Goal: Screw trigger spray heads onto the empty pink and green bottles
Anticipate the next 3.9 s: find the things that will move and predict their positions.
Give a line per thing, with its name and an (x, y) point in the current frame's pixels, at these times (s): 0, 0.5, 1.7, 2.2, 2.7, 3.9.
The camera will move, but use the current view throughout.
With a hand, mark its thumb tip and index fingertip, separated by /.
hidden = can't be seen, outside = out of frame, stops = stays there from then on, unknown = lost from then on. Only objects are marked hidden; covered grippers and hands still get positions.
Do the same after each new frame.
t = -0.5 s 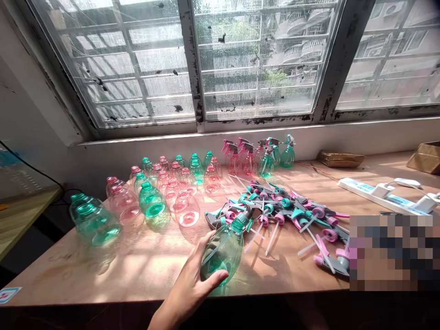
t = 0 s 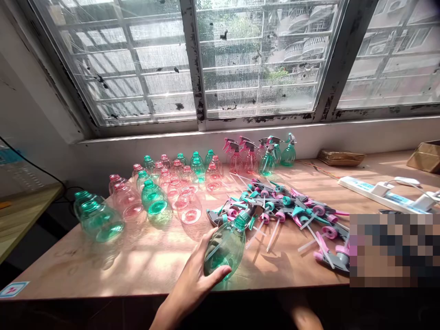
translucent green bottle: (225, 251) (225, 252) (233, 251) (232, 252) (234, 252) (238, 254)
gray and teal trigger spray head: (252, 214) (252, 216) (280, 252) (278, 252) (280, 253) (283, 252)
left hand: (228, 265)/(220, 230) (228, 269)/(220, 232) (229, 272)/(221, 231) (230, 272)/(221, 231) (229, 275)/(222, 232) (218, 260)/(214, 226)

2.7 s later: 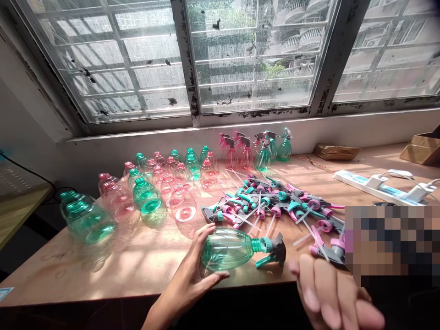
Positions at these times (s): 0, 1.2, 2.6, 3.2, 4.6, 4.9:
translucent green bottle: (228, 249) (231, 251) (235, 251) stops
left hand: (223, 273)/(215, 229) (211, 258)/(207, 224) (215, 273)/(208, 228) (217, 270)/(209, 227) (219, 274)/(208, 227) (215, 270)/(209, 229)
right hand: (332, 276)/(308, 296) (263, 251)/(263, 241) (265, 248)/(266, 244) (267, 246)/(266, 241) (265, 250)/(266, 243) (265, 251)/(265, 244)

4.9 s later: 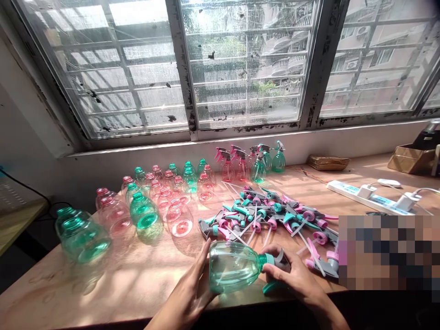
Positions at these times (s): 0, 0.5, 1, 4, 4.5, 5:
translucent green bottle: (234, 266) (234, 268) (234, 268) (236, 269) (237, 262) (239, 248)
gray and teal trigger spray head: (277, 265) (277, 266) (277, 266) (278, 266) (279, 263) (280, 256)
left hand: (214, 288)/(207, 244) (213, 299)/(212, 246) (216, 298)/(211, 247) unknown
right hand: (263, 265)/(263, 258) (263, 266)/(263, 258) (263, 266)/(262, 258) (264, 262)/(263, 256) (265, 257)/(265, 252) (266, 250)/(266, 245)

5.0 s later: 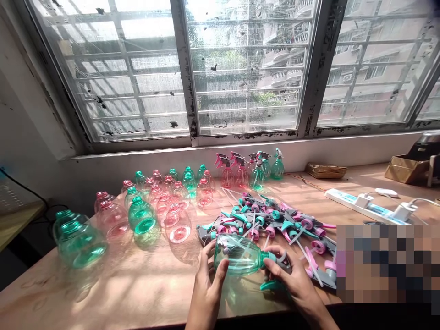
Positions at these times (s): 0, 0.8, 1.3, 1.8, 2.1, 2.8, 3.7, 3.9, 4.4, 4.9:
left hand: (223, 257)/(218, 241) (224, 263)/(217, 255) (241, 277)/(221, 266) (241, 278)/(216, 238) (238, 276)/(220, 238) (230, 271)/(217, 237) (236, 275)/(216, 236) (233, 276)/(215, 238) (238, 282)/(214, 237) (235, 278)/(213, 237)
right hand: (264, 258)/(264, 254) (266, 260)/(264, 256) (271, 252)/(269, 250) (266, 264)/(263, 258) (268, 258)/(264, 254) (268, 259)/(265, 255) (263, 268)/(264, 258) stops

